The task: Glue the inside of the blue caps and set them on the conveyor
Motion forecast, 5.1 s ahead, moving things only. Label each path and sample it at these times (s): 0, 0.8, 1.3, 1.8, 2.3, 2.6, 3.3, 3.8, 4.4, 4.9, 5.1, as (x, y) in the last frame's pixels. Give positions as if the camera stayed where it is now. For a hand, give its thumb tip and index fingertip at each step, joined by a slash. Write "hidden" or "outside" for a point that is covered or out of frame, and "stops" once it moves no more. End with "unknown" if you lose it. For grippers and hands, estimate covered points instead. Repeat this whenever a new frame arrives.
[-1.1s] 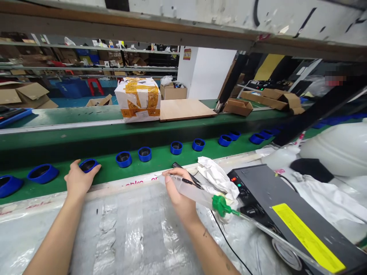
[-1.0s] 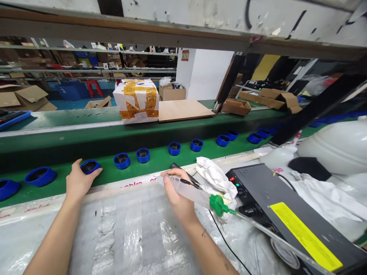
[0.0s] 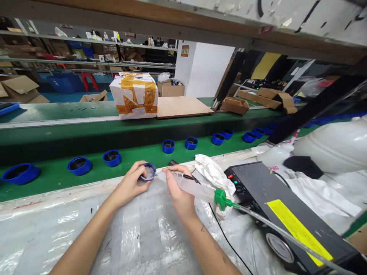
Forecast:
blue cap with black interior: (147, 172) (147, 178) stops
clear glue syringe with green adapter: (195, 188) (192, 187) (192, 184) (190, 184) (188, 185) (187, 185) (185, 189) (184, 191) (186, 190) (192, 189) (191, 189)
left hand: (148, 179)/(147, 176) (148, 186)/(153, 169) (148, 187)/(153, 170) (148, 186)/(153, 169) (148, 187)/(153, 170) (148, 188)/(154, 171) (151, 187)/(156, 172) (152, 186)/(156, 171) (150, 187)/(156, 172) stops
right hand: (168, 171)/(168, 171) (167, 172)/(167, 172) (167, 173)/(165, 174) (165, 175)/(164, 177) (161, 178)/(160, 180) (159, 178)/(158, 180) (156, 179)/(155, 180) (156, 178)/(156, 178) (159, 176)/(160, 175) (166, 172)/(167, 172) (166, 172)/(167, 172)

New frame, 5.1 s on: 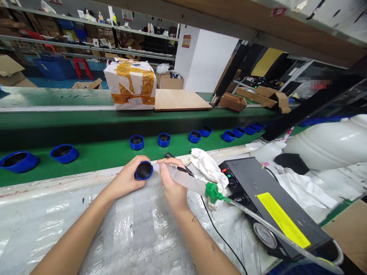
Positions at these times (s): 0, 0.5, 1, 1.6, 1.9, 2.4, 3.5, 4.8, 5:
blue cap with black interior: (143, 170) (135, 161) (91, 150) stops
blue cap with black interior: (136, 142) (136, 142) (136, 142) (139, 163) (139, 165) (139, 165) (138, 167) (141, 169) (141, 169)
clear glue syringe with green adapter: (187, 180) (191, 191) (195, 190) (184, 184) (179, 181) (180, 180) (176, 181) (173, 187) (174, 187)
left hand: (144, 178)/(151, 163) (140, 164)/(137, 151) (123, 150)/(122, 140) (141, 168)/(145, 151) (143, 170)/(146, 157) (145, 171)/(147, 157) (143, 174)/(149, 158) (146, 175)/(152, 161) (146, 175)/(152, 161)
right hand: (162, 163)/(163, 163) (161, 166)/(165, 160) (167, 166)/(168, 160) (158, 167)/(158, 165) (157, 166)/(157, 164) (157, 167)/(157, 167) (151, 170)/(151, 171) (146, 172)/(146, 171) (146, 172)/(146, 170)

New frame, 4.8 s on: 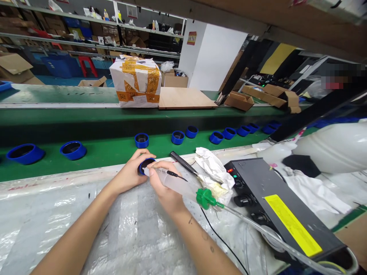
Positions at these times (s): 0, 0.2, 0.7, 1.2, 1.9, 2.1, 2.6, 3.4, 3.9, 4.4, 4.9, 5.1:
blue cap with black interior: (146, 167) (147, 167) (147, 168) (149, 167) (149, 167) (148, 166) (144, 164) (76, 148) stops
blue cap with black interior: (142, 140) (142, 140) (142, 140) (142, 140) (142, 140) (142, 140) (142, 140) (117, 142) (141, 160) (142, 163) stops
clear glue syringe with green adapter: (179, 186) (179, 185) (183, 184) (189, 182) (189, 181) (187, 180) (188, 175) (195, 173) (194, 174) (186, 179) (183, 179) (183, 179)
left hand: (151, 173)/(156, 159) (150, 173)/(157, 159) (150, 172)/(157, 161) (147, 174)/(157, 160) (146, 174)/(156, 159) (148, 173)/(155, 158) (149, 170)/(152, 155) (118, 150)/(122, 145) (142, 165)/(145, 149) (146, 169)/(151, 155) stops
right hand: (151, 170)/(151, 169) (151, 169)/(151, 168) (154, 167)/(155, 165) (161, 163)/(163, 162) (164, 162)/(165, 161) (163, 162)/(164, 162) (164, 160)/(166, 162) (171, 157)/(175, 156) (170, 159)/(174, 157) (162, 164)/(163, 163) (161, 166)/(161, 166) (159, 167)/(159, 166)

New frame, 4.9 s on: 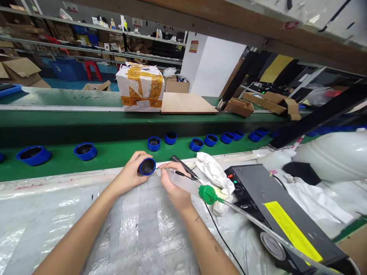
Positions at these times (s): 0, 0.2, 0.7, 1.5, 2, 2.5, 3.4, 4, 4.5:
clear glue syringe with green adapter: (185, 183) (184, 183) (182, 183) (180, 184) (177, 185) (178, 185) (183, 185) stops
right hand: (163, 170)/(163, 169) (161, 170)/(161, 169) (159, 172)/(159, 172) (155, 174)/(155, 173) (153, 173)/(153, 172) (153, 173)/(153, 170) (158, 169)/(160, 166) (161, 166)/(164, 164) (163, 166)/(165, 165)

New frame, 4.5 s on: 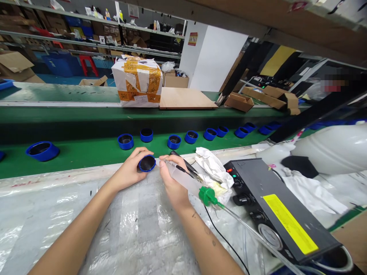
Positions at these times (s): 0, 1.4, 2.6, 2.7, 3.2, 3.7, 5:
blue cap with black interior: (146, 163) (49, 149) stops
blue cap with black interior: (126, 141) (126, 141) (144, 165) stops
clear glue syringe with green adapter: (185, 180) (192, 180) (187, 180) (187, 180) (187, 178) (186, 178) (178, 183)
left hand: (147, 170)/(155, 155) (111, 145)/(102, 133) (152, 172)/(149, 159) (152, 172)/(149, 159) (152, 172)/(149, 159) (152, 172)/(150, 160) (151, 175)/(153, 161)
right hand: (162, 161)/(164, 160) (169, 160)/(172, 158) (162, 164)/(163, 163) (162, 164)/(163, 163) (162, 165)/(162, 166) (160, 167)/(160, 169) (150, 171)/(150, 169)

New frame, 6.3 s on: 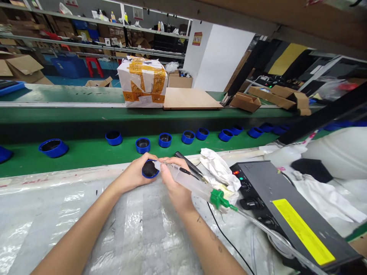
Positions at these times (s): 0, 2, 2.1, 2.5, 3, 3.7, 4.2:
blue cap with black interior: (150, 169) (86, 139) (84, 144) (57, 145) stops
blue cap with black interior: hidden outside outside outside (1, 212) (132, 176) (132, 178)
clear glue syringe with green adapter: (190, 183) hidden hidden hidden (176, 183) (183, 192) (185, 195)
left hand: (157, 176)/(157, 162) (100, 147)/(89, 128) (96, 149)/(87, 133) (8, 177)/(2, 145) (25, 215)/(26, 190) (141, 184)/(138, 163) (139, 185)/(139, 168)

